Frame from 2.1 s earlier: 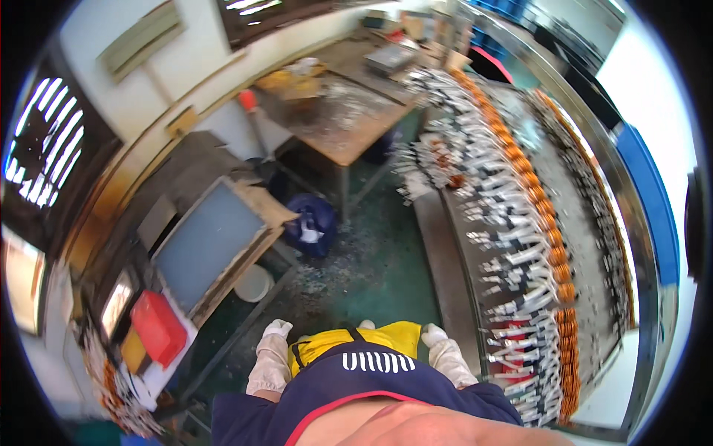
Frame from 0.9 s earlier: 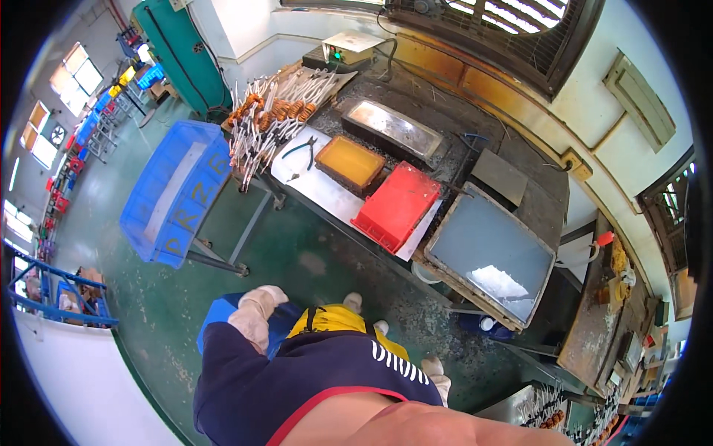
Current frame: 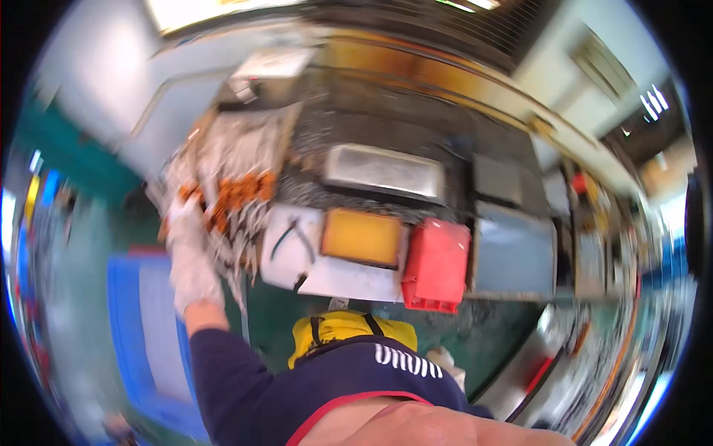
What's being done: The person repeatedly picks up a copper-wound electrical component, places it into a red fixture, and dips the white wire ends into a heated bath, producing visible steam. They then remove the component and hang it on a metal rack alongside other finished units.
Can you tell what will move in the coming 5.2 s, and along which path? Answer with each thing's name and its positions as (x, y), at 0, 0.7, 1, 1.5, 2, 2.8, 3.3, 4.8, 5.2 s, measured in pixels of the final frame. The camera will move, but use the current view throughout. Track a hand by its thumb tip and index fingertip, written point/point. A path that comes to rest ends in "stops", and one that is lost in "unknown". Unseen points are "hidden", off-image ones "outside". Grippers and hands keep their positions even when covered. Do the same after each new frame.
copper-wound toroidal coil with white wire leads: (191, 196) (186, 198) (184, 199) (181, 201) (166, 200) (405, 257) (442, 268) (432, 259) (436, 261)
left hand: (185, 205)/(179, 200) (243, 188)/(235, 181) (228, 178)/(217, 171) (182, 196)/(166, 197) (172, 200)/(155, 196) (395, 264)/(413, 246) (435, 272)/(460, 263) (421, 262)/(432, 245) (426, 266)/(445, 246)
right hand: (429, 348)/(430, 346) (402, 354)/(404, 353) (404, 348)/(407, 344) (413, 355)/(415, 354) (419, 343)/(417, 340) (428, 348)/(430, 343) (430, 371)/(431, 370) (437, 275)/(456, 259) (439, 273)/(459, 258)

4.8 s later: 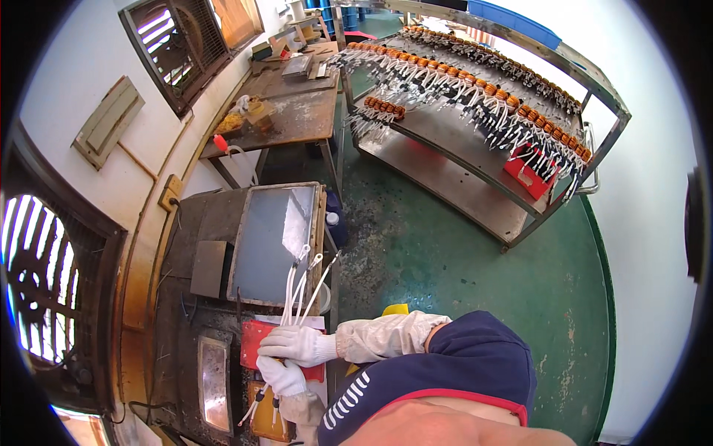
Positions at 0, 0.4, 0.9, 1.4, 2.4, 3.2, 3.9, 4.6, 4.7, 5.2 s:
left hand: (286, 359)/(269, 350) (288, 355)/(266, 340) (285, 355)/(264, 341) (279, 359)/(256, 347) (274, 357)/(248, 346) (274, 358)/(246, 346) (304, 381)/(295, 374) (278, 401)/(275, 395) (276, 400)/(273, 393) (253, 397)/(252, 388)
right hand: (287, 359)/(265, 350) (285, 356)/(265, 346) (281, 355)/(264, 346) (277, 354)/(261, 346) (275, 354)/(260, 346) (275, 357)/(259, 347) (284, 356)/(271, 352) (288, 347)/(265, 348) stops

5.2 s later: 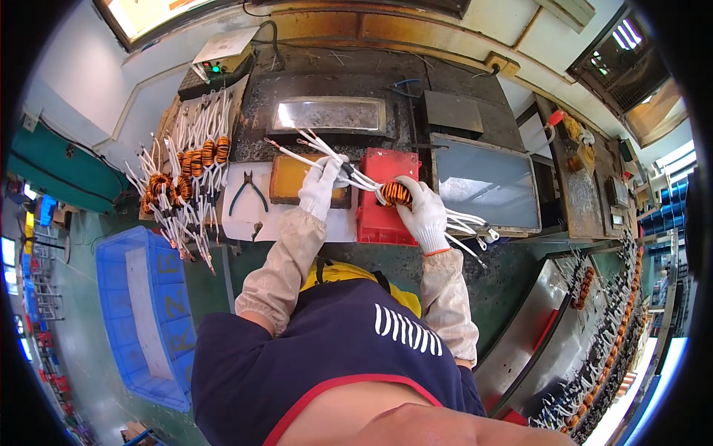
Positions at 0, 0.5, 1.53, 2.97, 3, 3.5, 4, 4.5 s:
left hand: (331, 162)/(340, 160) (333, 165)/(338, 148) (327, 153)/(334, 157) (292, 174)/(314, 177) (294, 173)/(314, 177) (327, 179)/(329, 178) (345, 184)/(337, 184) (344, 185)/(338, 187)
right hand: (401, 204)/(401, 179) (398, 204)/(396, 180) (393, 205)/(398, 179) (390, 205)/(399, 179) (390, 204)/(399, 179) (394, 206)/(391, 177) (398, 206)/(389, 184) (392, 198)/(382, 181)

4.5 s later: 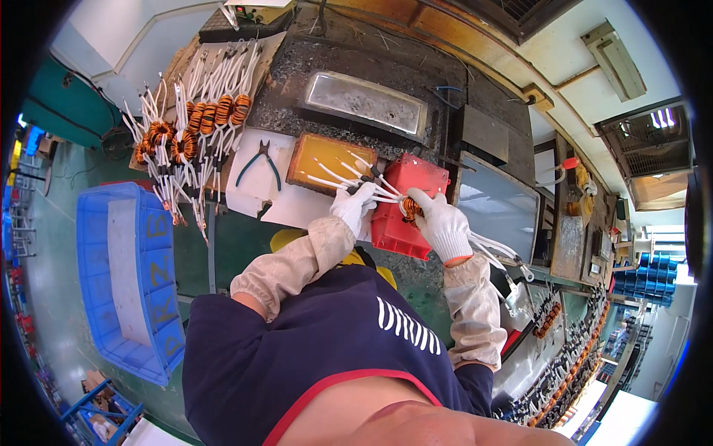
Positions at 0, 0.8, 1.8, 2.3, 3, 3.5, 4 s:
copper-wound toroidal coil with white wire leads: (411, 209) (414, 208) (424, 210) (424, 188) (422, 176) stops
left hand: (369, 184)/(361, 182) (371, 183)/(364, 181) (384, 167)/(385, 165) (403, 143)/(396, 142) (397, 137)/(397, 135) stops
right hand: (419, 213)/(414, 195) (420, 217)/(417, 195) (420, 221)/(429, 198) (424, 198)/(430, 179) (425, 182)/(427, 165) (425, 178)/(428, 163) (424, 175)/(426, 163)

